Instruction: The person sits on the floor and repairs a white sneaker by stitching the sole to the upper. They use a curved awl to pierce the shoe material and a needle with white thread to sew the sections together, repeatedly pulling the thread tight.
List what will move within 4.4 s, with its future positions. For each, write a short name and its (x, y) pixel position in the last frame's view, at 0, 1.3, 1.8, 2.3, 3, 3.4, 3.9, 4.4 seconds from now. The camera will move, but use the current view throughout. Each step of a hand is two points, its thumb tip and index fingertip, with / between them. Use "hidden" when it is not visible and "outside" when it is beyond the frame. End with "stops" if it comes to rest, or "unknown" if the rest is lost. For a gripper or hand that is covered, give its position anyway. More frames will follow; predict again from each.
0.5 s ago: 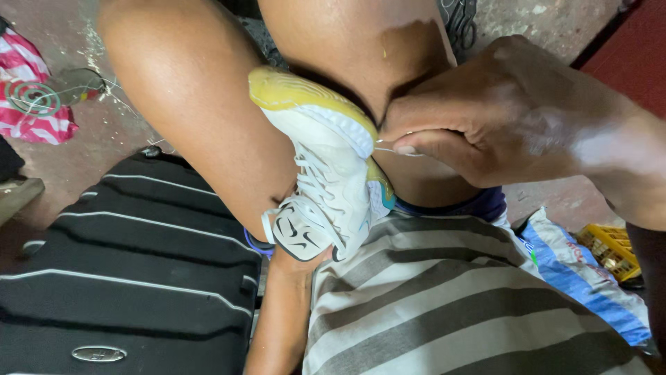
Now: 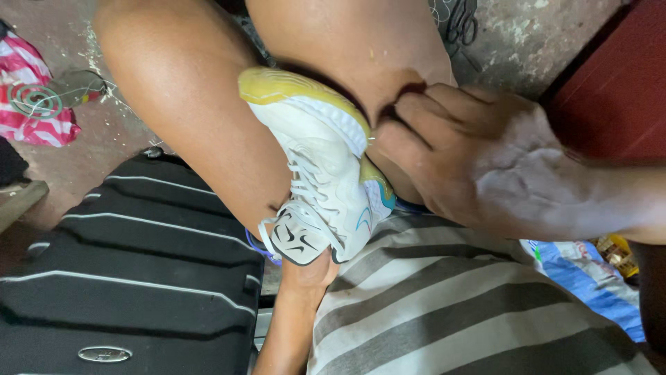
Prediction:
white sneaker with yellow sole: (317, 161) (317, 131) (317, 131) (317, 131) (317, 131) (317, 131) (317, 131) (330, 169)
wooden-handled stitching awl: hidden (483, 109) (482, 128) (481, 149) hidden hidden (460, 131) (438, 127)
white sewing thread: hidden (398, 129) (395, 131) (414, 158) (392, 120) (411, 160) (424, 121) (402, 129)
left hand: (325, 213)/(328, 180) (332, 232)/(299, 223) (386, 163)/(386, 133) (412, 172)/(418, 89) (423, 170)/(386, 78) (414, 174)/(402, 97) (313, 258)/(295, 243) (266, 298)/(283, 292)
right hand: (393, 152)/(391, 132) (430, 126)/(499, 108) (406, 183)/(408, 120) (433, 173)/(430, 147) (531, 88)/(507, 48) (423, 145)/(413, 113) (423, 172)/(424, 88) (377, 173)/(397, 84)

